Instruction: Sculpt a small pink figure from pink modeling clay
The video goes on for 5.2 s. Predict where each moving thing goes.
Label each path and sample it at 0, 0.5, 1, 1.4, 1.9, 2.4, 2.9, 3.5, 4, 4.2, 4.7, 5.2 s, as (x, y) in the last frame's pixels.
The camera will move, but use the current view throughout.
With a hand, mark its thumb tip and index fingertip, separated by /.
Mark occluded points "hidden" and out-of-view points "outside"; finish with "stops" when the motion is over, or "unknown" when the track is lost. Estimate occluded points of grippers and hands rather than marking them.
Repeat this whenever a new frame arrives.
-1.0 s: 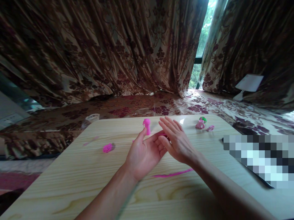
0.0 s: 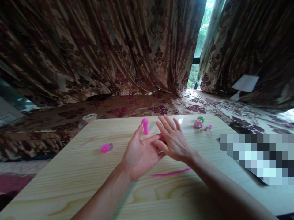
thin pink clay strand: hidden hidden (157, 134) (156, 133) (144, 109) (140, 110) (139, 117) (143, 117) (143, 119) stops
left hand: (146, 126)/(167, 129) (149, 127)/(168, 133) (154, 134)/(159, 131) (154, 134)/(159, 132) (142, 103)/(143, 104) (138, 110)/(141, 112) (138, 114)/(142, 117) (142, 118)/(142, 121) (141, 122)/(141, 123) (141, 124)/(141, 125) (141, 124)/(141, 127) (140, 125)/(141, 126)
right hand: (155, 143)/(154, 124) (157, 140)/(156, 126) (163, 134)/(161, 129) (162, 135)/(158, 135) (151, 112)/(149, 113) (146, 111)/(144, 113) (144, 114)/(142, 116) (147, 114)/(144, 114) (145, 124)/(145, 117) (145, 121)/(145, 118) (145, 117)/(144, 122) (142, 119)/(144, 122)

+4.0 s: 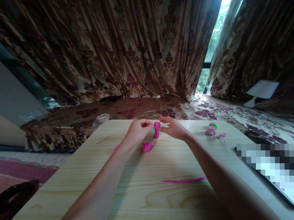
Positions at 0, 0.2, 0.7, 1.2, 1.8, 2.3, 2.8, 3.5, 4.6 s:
pink clay figure: (157, 130) (157, 130) (157, 130) (156, 130) (157, 130) (157, 130) (157, 124) (153, 121) (156, 124)
left hand: (155, 125)/(154, 126) (155, 127)/(155, 129) (154, 127)/(154, 130) (153, 128)/(154, 130) (153, 129)/(155, 131) (149, 129)/(150, 129) (158, 130)/(159, 124) (157, 126)/(155, 121) (159, 130)/(158, 123)
right hand: (158, 128)/(158, 120) (159, 125)/(158, 121) (159, 120)/(157, 125) (156, 122)/(157, 126) (158, 122)/(157, 125) (158, 123)/(156, 126) (162, 111)/(158, 113) (158, 120)/(156, 122) (162, 114)/(160, 115)

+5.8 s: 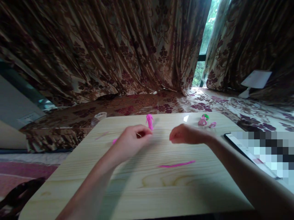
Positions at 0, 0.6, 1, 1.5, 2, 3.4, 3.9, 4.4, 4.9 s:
long pink clay strip: (177, 165) (174, 148) (165, 145) (166, 139) (167, 139) (167, 142) stops
left hand: (151, 137)/(152, 137) (171, 147)/(171, 150) (166, 142)/(166, 144) (162, 140)/(162, 146) (164, 139)/(163, 148) (158, 130)/(163, 132) (160, 134)/(161, 133) (161, 134)/(160, 133) (161, 133)/(162, 137)
right hand: (174, 140)/(171, 141) (176, 147)/(172, 147) (169, 144)/(169, 149) (168, 140)/(164, 141) (167, 140)/(164, 143) (167, 135)/(166, 136) (167, 136)/(164, 132) (166, 137)/(163, 134) (167, 136)/(164, 136)

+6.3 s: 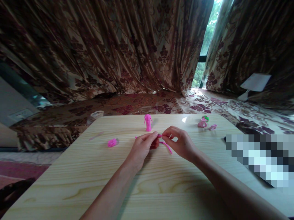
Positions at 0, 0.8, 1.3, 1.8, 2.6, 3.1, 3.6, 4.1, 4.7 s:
thin pink clay strand: (160, 136) (160, 136) (164, 118) (153, 110) (155, 111) (155, 111) (153, 114) stops
left hand: (159, 134)/(161, 140) (158, 135)/(160, 139) (134, 109)/(135, 109) (150, 129)/(145, 118) (150, 126)/(150, 124) (152, 127)/(152, 124) stops
right hand: (165, 138)/(163, 139) (165, 137)/(161, 137) (165, 120)/(163, 120) (153, 111)/(152, 112) (156, 111)/(155, 110) (157, 110)/(155, 110) (155, 111)/(154, 112) stops

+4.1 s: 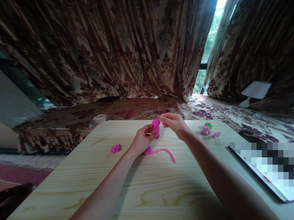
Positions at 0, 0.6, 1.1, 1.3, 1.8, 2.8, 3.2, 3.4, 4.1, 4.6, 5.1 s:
right hand: (160, 118)/(159, 119) (159, 119)/(158, 119) (160, 121)/(159, 121) (159, 121)/(159, 121) (161, 118)/(159, 122) (160, 124)/(159, 126) (166, 125)/(163, 127) (170, 132)/(167, 134) (170, 138)/(169, 138) (165, 128)/(162, 128) (164, 128)/(160, 128)

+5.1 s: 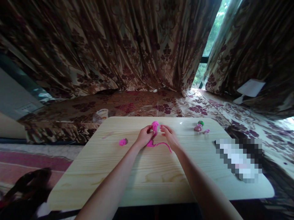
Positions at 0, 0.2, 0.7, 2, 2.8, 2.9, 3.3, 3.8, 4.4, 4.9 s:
left hand: (156, 132)/(156, 127) (156, 132)/(156, 127) (157, 132)/(156, 127) (151, 132)/(152, 128) (155, 133)/(153, 127) (155, 132)/(154, 126) (159, 132)/(156, 121) (156, 128)/(157, 128) (146, 126)/(148, 123) (150, 124)/(152, 121)
right hand: (163, 127)/(160, 126) (162, 126)/(159, 126) (161, 125)/(158, 128) (158, 128)/(156, 121) (155, 126)/(156, 121) (156, 125)/(157, 120) (161, 127)/(160, 120) (159, 127)/(158, 122) (155, 126)/(155, 122) (154, 128)/(156, 120)

